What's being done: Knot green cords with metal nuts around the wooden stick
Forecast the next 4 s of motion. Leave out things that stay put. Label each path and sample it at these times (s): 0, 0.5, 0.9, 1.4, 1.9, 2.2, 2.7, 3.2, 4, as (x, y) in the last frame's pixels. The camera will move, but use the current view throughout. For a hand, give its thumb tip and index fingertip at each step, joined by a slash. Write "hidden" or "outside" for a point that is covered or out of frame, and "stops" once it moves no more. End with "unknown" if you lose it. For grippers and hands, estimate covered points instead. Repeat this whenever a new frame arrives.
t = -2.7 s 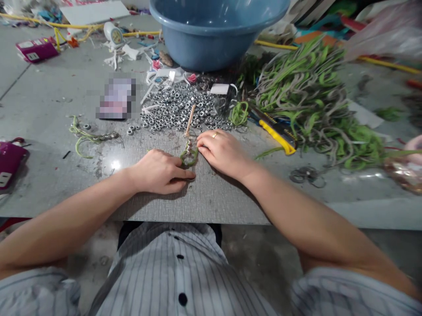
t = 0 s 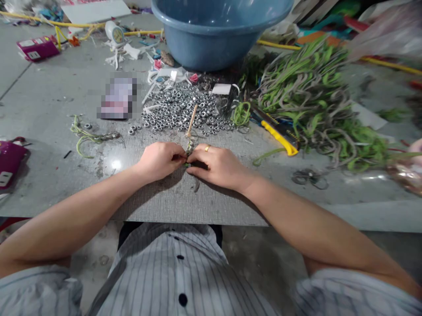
left hand: (181, 159)/(183, 161) (180, 164)/(182, 164) (180, 163)/(183, 163) (181, 162)/(183, 162) (187, 168)/(182, 159) (189, 173)/(181, 158) (189, 176)/(177, 143) (183, 175)/(164, 139) (172, 156)/(174, 158)
right hand: (187, 169)/(187, 164) (189, 164)/(189, 160) (187, 169)/(188, 168) (187, 176)/(185, 174) (190, 172)/(189, 173) (191, 166)/(190, 152) (188, 168)/(191, 145) (190, 169)/(204, 147) (193, 156)/(192, 159)

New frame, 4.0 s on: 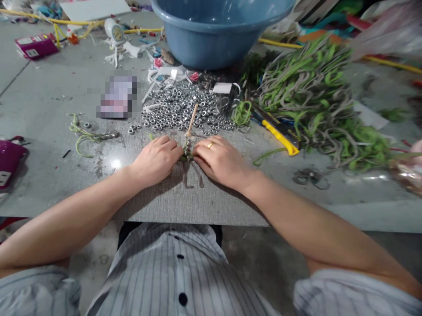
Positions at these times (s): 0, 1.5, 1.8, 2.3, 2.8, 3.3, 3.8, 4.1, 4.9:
left hand: (172, 156)/(174, 157) (182, 163)/(177, 159) (177, 161)/(175, 159) (180, 162)/(177, 159) (175, 172)/(172, 175) (170, 161)/(179, 157) (186, 167)/(176, 159) (177, 166)/(175, 166) (171, 163)/(181, 157)
right hand: (193, 155)/(192, 159) (192, 164)/(197, 163) (196, 160)/(195, 162) (194, 162)/(195, 160) (200, 171)/(202, 175) (198, 161)/(191, 159) (193, 166)/(194, 161) (198, 165)/(197, 166) (197, 159)/(193, 159)

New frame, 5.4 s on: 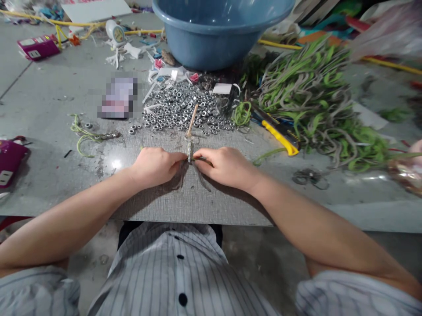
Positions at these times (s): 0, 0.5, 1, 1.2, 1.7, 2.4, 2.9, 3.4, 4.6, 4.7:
knotted green and grey cord with metal nuts: (191, 156) (190, 157) (190, 157) (189, 154) (167, 110) (112, 125) (101, 126) stops
left hand: (176, 162)/(180, 157) (177, 166)/(175, 165) (179, 166)/(179, 167) (183, 158)/(182, 161) (160, 116)/(160, 123) (105, 110)/(106, 114) (88, 97)/(81, 89) (166, 139)/(171, 136) stops
right hand: (197, 162)/(192, 160) (198, 167)/(200, 172) (198, 166)/(199, 168) (193, 162)/(194, 164) (191, 161)/(184, 148) (190, 163)/(184, 158) (191, 162)/(185, 159) (224, 126)/(220, 119) (230, 122)/(231, 103) (217, 131)/(214, 109)

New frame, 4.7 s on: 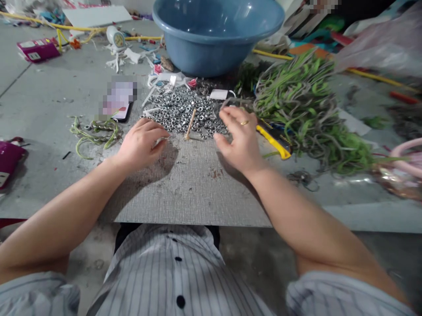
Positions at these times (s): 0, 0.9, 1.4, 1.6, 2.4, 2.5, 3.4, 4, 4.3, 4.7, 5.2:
green cord: hidden (238, 120) (236, 120) (221, 125) (186, 140) (188, 140) (189, 153) (190, 162) (195, 155) (197, 151) (192, 180)
grey cord: hidden (178, 138) (178, 139) (180, 146) (180, 146) (180, 146) (164, 143) (163, 152) hidden hidden hidden
left hand: (164, 141)/(170, 138) (165, 140)/(163, 147) (161, 135)/(161, 136) (164, 140)/(171, 129) (166, 132)/(170, 135) (160, 126)/(167, 127) (160, 146)/(170, 127) (164, 134)/(160, 147) (155, 131)/(164, 125) (171, 148)/(166, 156) (176, 143)/(167, 155)
right hand: (214, 134)/(212, 114) (230, 125)/(229, 114) (229, 124)/(225, 106) (202, 156)/(186, 138) (201, 151)/(193, 131) (206, 146)/(197, 129) (200, 158)/(198, 163) (201, 162)/(194, 165) (208, 155)/(202, 154) (220, 150)/(211, 149) (186, 175)/(183, 176)

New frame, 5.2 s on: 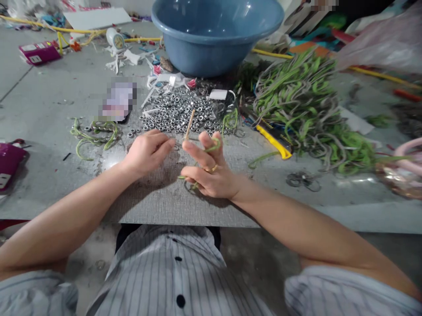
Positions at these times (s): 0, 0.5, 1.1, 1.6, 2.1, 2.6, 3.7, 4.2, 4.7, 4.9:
green cord: (191, 180) (186, 186) (176, 172) (188, 176) (188, 165) (186, 159) (188, 159) (195, 141) (189, 130) (198, 157)
left hand: (174, 144)/(166, 155) (191, 152)/(182, 166) (178, 135)/(171, 147) (183, 148)/(181, 154) (185, 157)/(181, 164) (179, 147)/(179, 153) (186, 156)/(187, 163) (183, 149)/(180, 161) (161, 132)/(143, 157) (184, 181)/(155, 184)
right hand: (185, 176)/(182, 176) (180, 182)/(180, 184) (178, 188)/(175, 189) (192, 159)/(178, 143) (186, 163)/(182, 146) (195, 153)/(191, 158) (191, 158)/(193, 162) (221, 125)/(221, 130) (231, 120)/(234, 124) (224, 130)/(228, 133)

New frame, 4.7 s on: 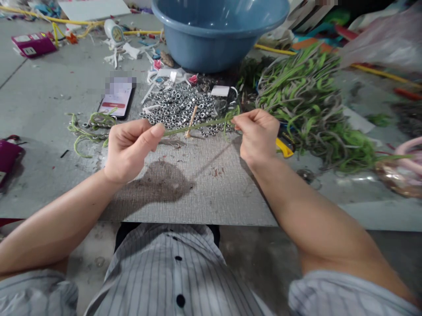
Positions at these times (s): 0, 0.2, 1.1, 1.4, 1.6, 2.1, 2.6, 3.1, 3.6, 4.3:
green cord: (193, 127) (201, 155) (179, 192) stops
grey cord: (138, 144) (138, 144) (156, 142) (163, 139) (183, 142) (196, 156) (191, 147) (186, 136) (192, 125) (191, 140)
left hand: (164, 129)/(144, 155) (186, 180)/(157, 183) (150, 144)/(143, 146) (153, 140)/(152, 144) (171, 144)/(169, 150) (200, 157)/(192, 154) (187, 160)/(185, 158) (169, 137)/(170, 139) (162, 126)/(162, 131) (160, 146)/(162, 149)
right hand: (234, 117)/(236, 122) (226, 128)/(230, 131) (195, 162)/(202, 166) (193, 164)/(198, 167) (197, 155)/(191, 147) (196, 149)/(190, 152) (196, 145)/(191, 146) (198, 141)/(193, 144) (225, 119)/(215, 125) (222, 130)/(218, 130)

